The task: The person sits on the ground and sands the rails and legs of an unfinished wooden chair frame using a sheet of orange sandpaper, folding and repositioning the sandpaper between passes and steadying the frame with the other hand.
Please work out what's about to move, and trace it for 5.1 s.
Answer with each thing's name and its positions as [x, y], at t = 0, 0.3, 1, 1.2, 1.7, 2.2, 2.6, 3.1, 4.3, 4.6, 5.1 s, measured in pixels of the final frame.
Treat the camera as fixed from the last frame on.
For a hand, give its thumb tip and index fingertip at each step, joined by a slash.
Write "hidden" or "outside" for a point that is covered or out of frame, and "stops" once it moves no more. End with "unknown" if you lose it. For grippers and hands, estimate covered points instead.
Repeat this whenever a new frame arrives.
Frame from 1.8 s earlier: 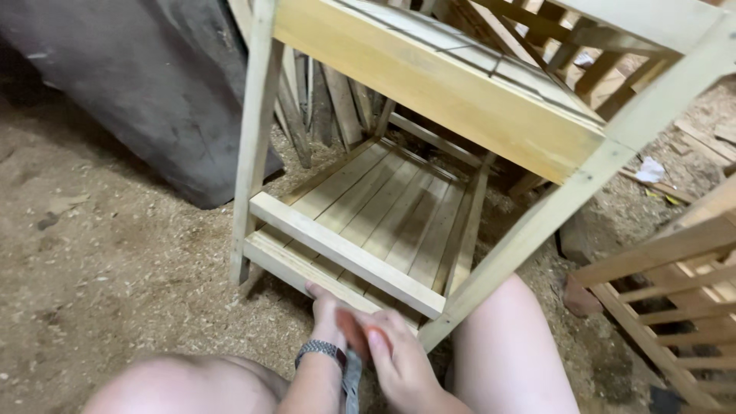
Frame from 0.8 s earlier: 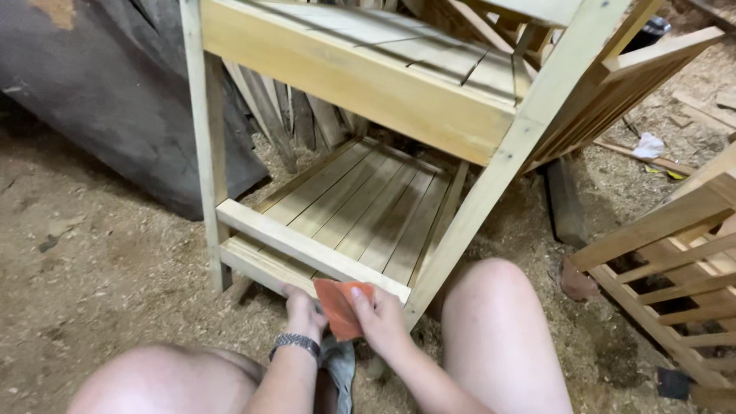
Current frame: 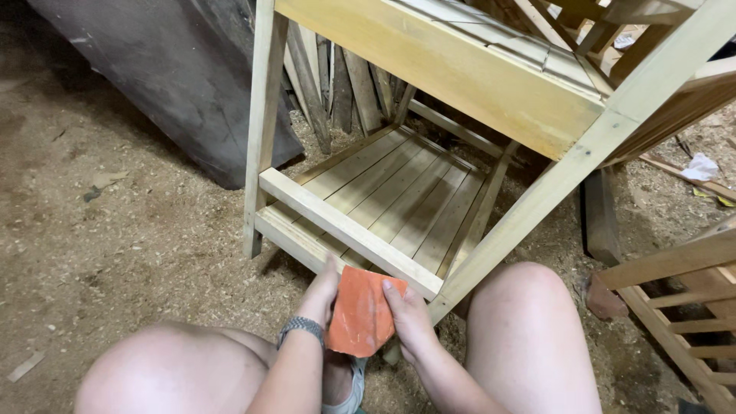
orange sandpaper sheet with white backing: [363, 312] [350, 312] [352, 263] [373, 244] [401, 259] [381, 251] [339, 246] [382, 268] [378, 268] [347, 249] [381, 273]
left hand: [333, 248]/[358, 269] [364, 269]/[356, 289] [337, 235]/[339, 222] [376, 260]/[378, 250] [381, 289]/[398, 257] [389, 295]/[399, 270] [359, 284]/[374, 247] [394, 298]/[411, 271] [384, 295]/[403, 277] [375, 280]/[384, 254] [383, 293]/[402, 277]
right hand: [387, 283]/[373, 283] [388, 278]/[370, 275] [388, 282]/[368, 275] [389, 278]/[379, 268] [348, 373]/[346, 359] [341, 379]/[342, 367] [352, 365]/[359, 357] [419, 327]/[411, 326] [442, 262]/[457, 246] stops

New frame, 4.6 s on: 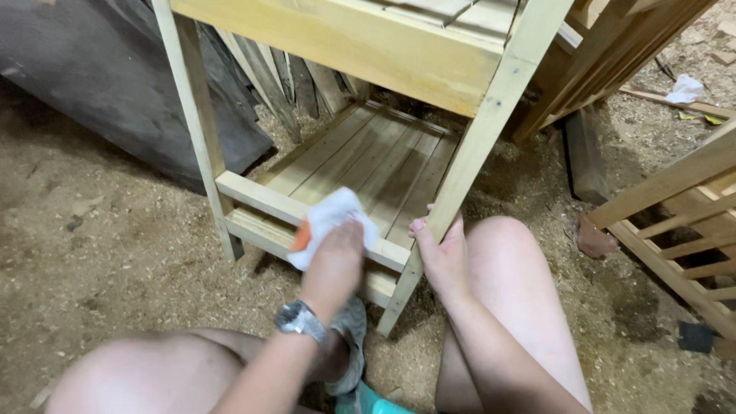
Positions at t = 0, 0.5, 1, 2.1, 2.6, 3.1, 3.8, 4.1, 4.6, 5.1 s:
orange sandpaper sheet with white backing: [332, 229] [367, 244] [331, 223] [341, 230] [364, 239] [329, 228] [335, 230] [349, 232] [353, 229] [365, 233]
left hand: [363, 251]/[367, 227] [372, 262]/[386, 244] [359, 252]/[370, 237] [363, 253]/[371, 232] [371, 261]/[387, 242] [356, 260]/[366, 238] [357, 265]/[368, 232] [366, 269]/[372, 238] [367, 260]/[374, 237] [389, 269]/[399, 252]

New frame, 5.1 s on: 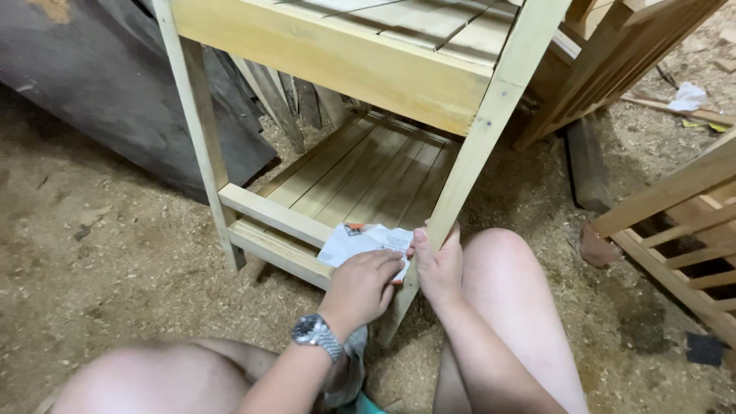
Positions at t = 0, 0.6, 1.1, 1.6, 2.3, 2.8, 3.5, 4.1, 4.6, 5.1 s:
orange sandpaper sheet with white backing: [366, 248] [363, 254] [360, 255] [358, 258] [335, 248] [354, 258] [359, 265] [351, 249] [331, 266] [351, 249]
left hand: [390, 284]/[400, 267] [386, 288]/[397, 263] [385, 292]/[395, 263] [391, 281]/[398, 249] [322, 240]/[332, 223] [330, 237]/[345, 225] [338, 239]/[340, 220] [327, 250]/[332, 219] [311, 251]/[319, 218] [338, 250]/[338, 239]
right hand: [419, 231]/[428, 224] [416, 231]/[427, 224] [415, 230]/[426, 223] [417, 231]/[427, 222] [416, 230]/[427, 223] [419, 260]/[444, 231] [389, 250]/[399, 216] [370, 260]/[372, 230] [360, 271]/[358, 269] [386, 252]/[373, 255]

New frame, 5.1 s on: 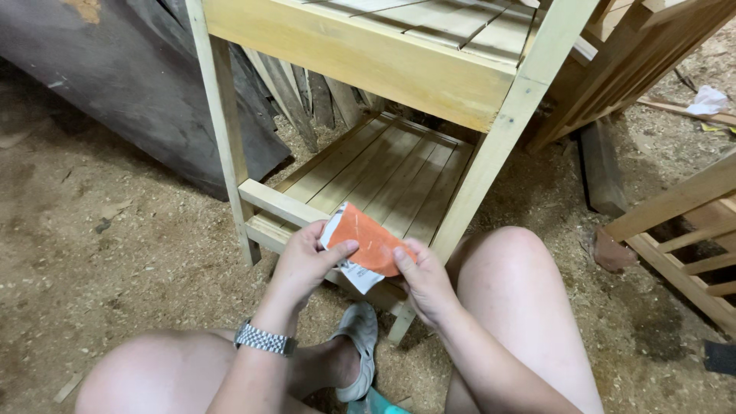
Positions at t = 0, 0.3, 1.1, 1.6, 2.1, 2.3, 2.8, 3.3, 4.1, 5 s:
orange sandpaper sheet with white backing: [366, 245] [355, 247] [355, 247] [375, 258] [385, 268] [384, 265] [386, 270] [387, 272] [380, 271] [378, 281]
left hand: [354, 245]/[354, 234] [335, 232]/[345, 233] [355, 236]/[360, 221] [391, 268]/[401, 240] [395, 279]/[419, 264] [393, 274]/[414, 252] [397, 281]/[415, 266] [400, 278]/[418, 266] [398, 281]/[405, 259] [389, 274]/[399, 254]
right hand: [401, 249]/[388, 251] [394, 248]/[374, 248] [380, 260]/[372, 263] [474, 226]/[481, 209] [469, 228]/[461, 212] [469, 230]/[460, 212] [470, 231]/[458, 218] [463, 226]/[449, 210] stops

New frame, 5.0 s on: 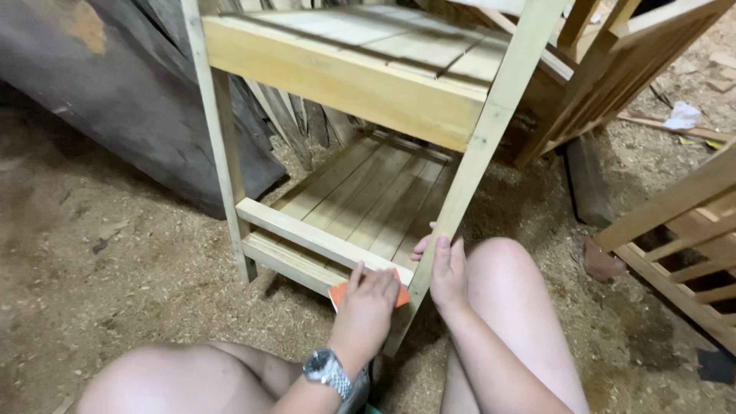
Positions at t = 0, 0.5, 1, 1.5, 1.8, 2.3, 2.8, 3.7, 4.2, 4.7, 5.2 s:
orange sandpaper sheet with white backing: [369, 292] [341, 263] [364, 270] [377, 274] [360, 267] [357, 276] [354, 280] [320, 253] [277, 236] [243, 222] [238, 225]
left hand: [379, 286]/[389, 266] [361, 272]/[370, 252] [381, 279]/[388, 275] [397, 275]/[405, 265] [382, 275]/[388, 276] [382, 279]/[387, 279] [372, 271]/[383, 256] [338, 250]/[344, 245] [296, 239]/[306, 236] [270, 217]/[275, 212] [266, 216]/[268, 203]
right hand: [446, 237]/[434, 225] [445, 236]/[433, 225] [447, 236]/[434, 225] [447, 237]/[434, 225] [446, 237]/[433, 225] [448, 235]/[435, 224] [435, 249]/[458, 225] [361, 281]/[361, 243] [359, 269]/[359, 234] stops

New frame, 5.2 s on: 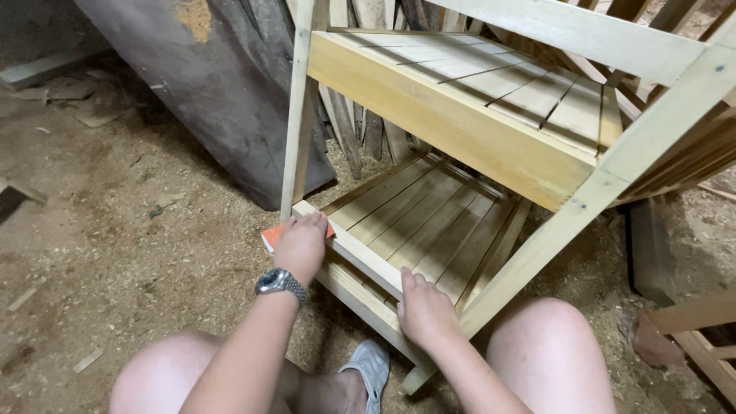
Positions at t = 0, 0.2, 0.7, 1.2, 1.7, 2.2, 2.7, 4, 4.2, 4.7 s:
orange sandpaper sheet with white backing: [296, 235] [324, 253] [309, 233] [296, 231] [403, 297] [439, 343] [468, 323] [533, 271] [566, 236] [559, 229]
left hand: [323, 232]/[327, 219] [340, 248]/[345, 243] [335, 238]/[340, 241] [326, 223]/[328, 226] [381, 306]/[400, 292] [440, 319]/[449, 308] [464, 294]/[469, 284] [474, 295]/[487, 272] [471, 298]/[486, 274] [465, 284]/[479, 273]
right hand: [402, 306]/[408, 270] [402, 306]/[409, 270] [404, 308]/[410, 271] [404, 307]/[409, 270] [405, 321]/[418, 280] [460, 339]/[465, 315] [497, 338]/[500, 301] [487, 309]/[542, 272] [494, 280]/[580, 246] [489, 276]/[581, 243]

